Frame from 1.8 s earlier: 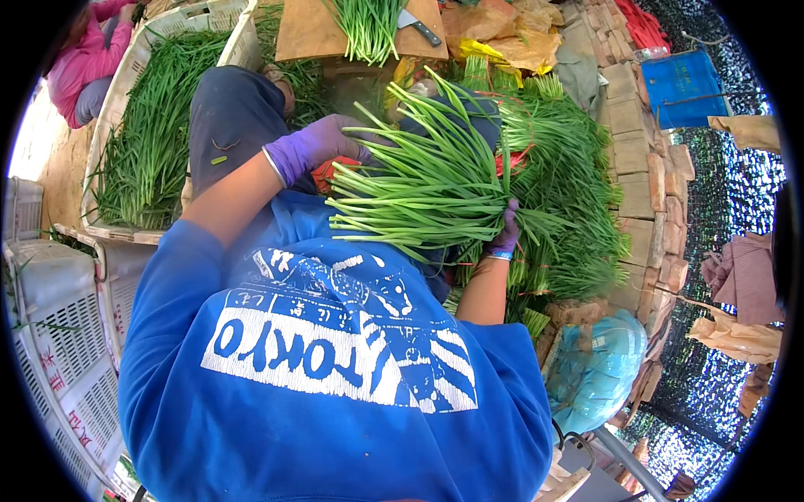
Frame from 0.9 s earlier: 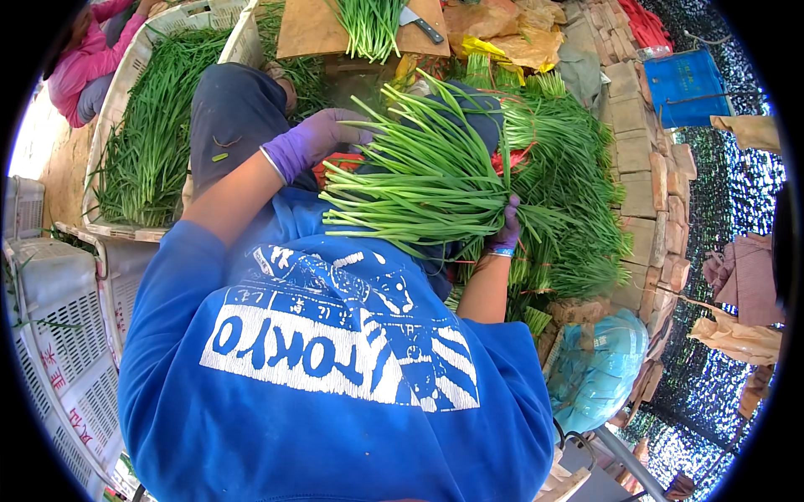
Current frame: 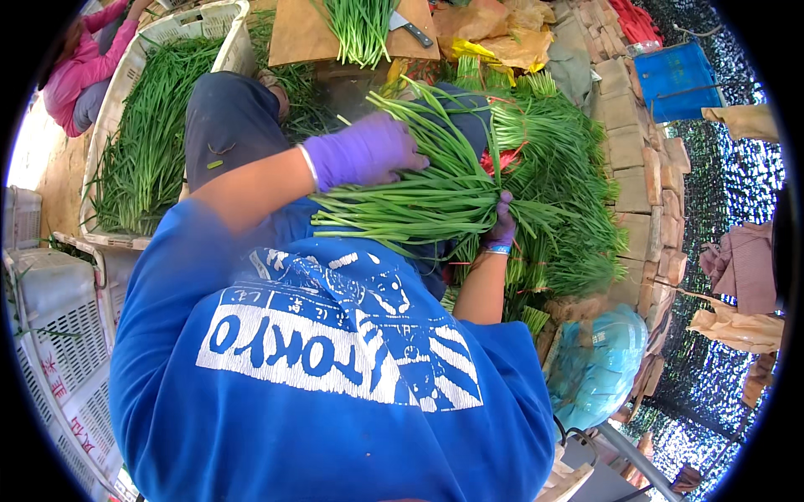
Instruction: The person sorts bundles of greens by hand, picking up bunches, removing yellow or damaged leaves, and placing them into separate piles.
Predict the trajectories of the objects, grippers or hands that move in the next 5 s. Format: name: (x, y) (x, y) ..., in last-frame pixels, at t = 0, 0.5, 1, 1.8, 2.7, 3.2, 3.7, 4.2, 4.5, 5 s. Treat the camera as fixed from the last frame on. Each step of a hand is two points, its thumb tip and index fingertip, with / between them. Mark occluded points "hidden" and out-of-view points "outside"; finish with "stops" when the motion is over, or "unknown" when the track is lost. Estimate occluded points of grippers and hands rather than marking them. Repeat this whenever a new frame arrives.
bunch of green chives: (437, 191) (421, 188) (426, 184) (429, 186) (432, 186) (431, 188) (425, 186) (419, 191) (413, 198) (412, 210)
left hand: (405, 171)/(418, 164) (338, 130)/(352, 127) (307, 134)/(304, 110) (306, 120)/(316, 114) (358, 170)/(348, 163) (344, 130)/(355, 127) (377, 119)/(389, 128) (385, 142)/(388, 141) (281, 89)/(294, 87) (313, 83)/(319, 79)
right hand: (508, 200)/(490, 182) (498, 205)/(490, 186) (504, 205)/(489, 185) (505, 205)/(488, 186) (504, 203)/(490, 188) (503, 212)/(497, 196) (502, 203)/(488, 186) (498, 202)/(477, 183) (485, 218)/(487, 205) (490, 224)/(486, 211)

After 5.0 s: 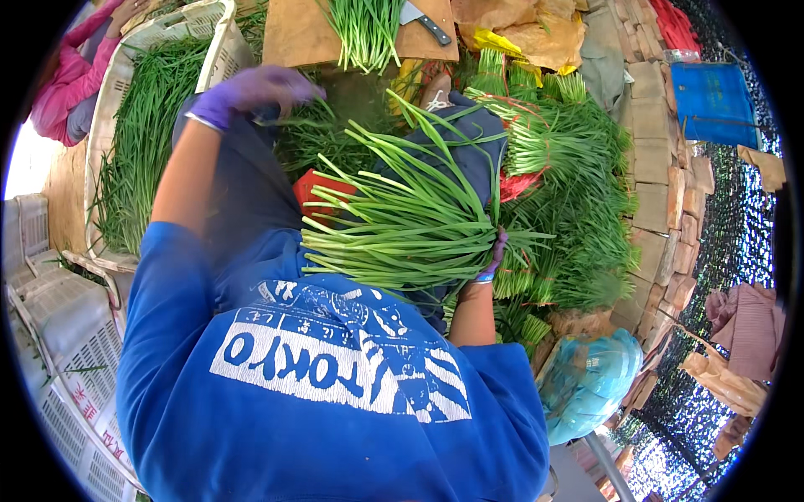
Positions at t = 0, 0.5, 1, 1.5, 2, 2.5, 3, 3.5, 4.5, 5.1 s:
bunch of green chives: (421, 223) (422, 230) (417, 225) (420, 229) (423, 221) (431, 207) (434, 220) (435, 224) (439, 220) (440, 213)
left hand: (306, 103)/(316, 92) (374, 123)/(365, 121) (367, 113)/(363, 95) (318, 112)/(329, 108) (375, 207)/(381, 198) (385, 177)/(379, 190) (376, 208)/(385, 215) (382, 233)/(370, 238) (375, 205)/(373, 202) (368, 211)/(375, 206)
right hand: (501, 244)/(497, 229) (498, 252)/(500, 239) (502, 233)/(484, 215) (496, 242)/(491, 229) (503, 222)/(479, 205) (501, 222)/(481, 204) (505, 222)/(479, 207) (505, 229)/(479, 208) (507, 223)/(481, 206) (512, 209)/(521, 203)

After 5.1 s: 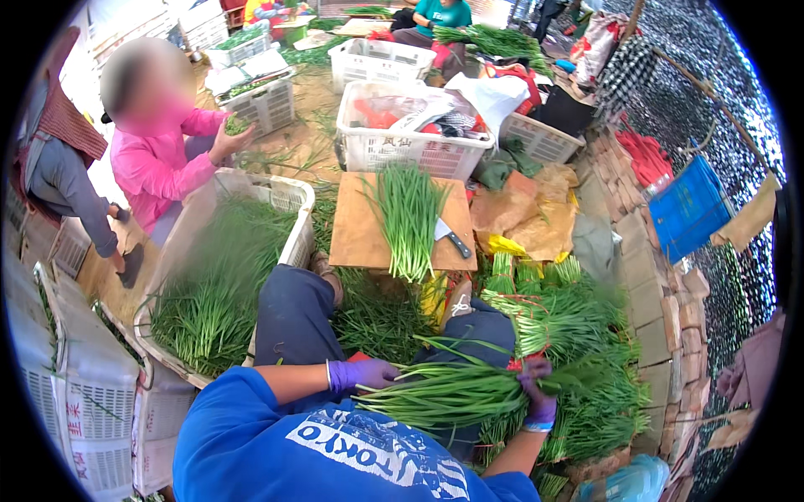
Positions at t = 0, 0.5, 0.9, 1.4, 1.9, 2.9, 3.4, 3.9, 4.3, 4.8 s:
bunch of green chives: (462, 392) (553, 281) (517, 184) (481, 194) (482, 190) (458, 232) (483, 214) (485, 218) (473, 243) (550, 237)
left hand: (403, 389)/(409, 386) (431, 316)/(437, 326) (401, 307)/(413, 314) (412, 273)/(406, 236) (284, 319)/(294, 298) (347, 279)/(367, 255) (337, 274)/(364, 265) (355, 283)/(367, 255) (395, 296)/(408, 270) (388, 342)/(380, 337)
right hand: (520, 383)/(527, 377) (630, 180)/(613, 152) (567, 34)/(552, 38) (516, 43)/(509, 54) (504, 67)/(511, 63) (489, 73)/(467, 78) (531, 83)/(513, 79) (531, 89)/(513, 79) (515, 111)/(490, 96) (630, 136)/(617, 133)

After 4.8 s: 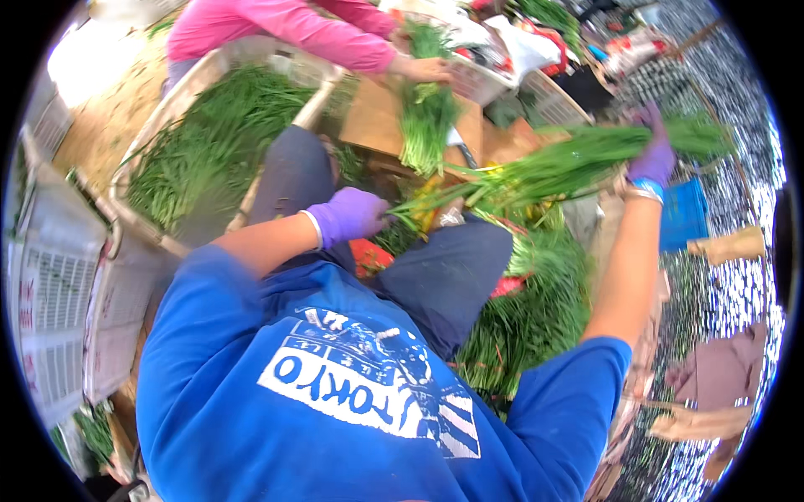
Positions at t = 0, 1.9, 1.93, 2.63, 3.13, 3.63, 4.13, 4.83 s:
bunch of green chives: (565, 163) (585, 203) (587, 200) (546, 151) (575, 150) (540, 129) (526, 131) (536, 120)
left hand: (393, 221)/(382, 217) (414, 276)/(417, 267) (403, 265)/(418, 239) (482, 168)/(496, 145) (373, 219)/(397, 193) (452, 154)/(457, 142) (445, 166)/(445, 174) (476, 210)/(493, 221)
right hand: (654, 110)/(643, 105) (667, 173)/(663, 163) (665, 169)/(663, 157) (594, 86)/(587, 81) (655, 109)/(647, 109) (626, 68)/(615, 69) (596, 58)/(596, 57) (624, 91)/(610, 84)

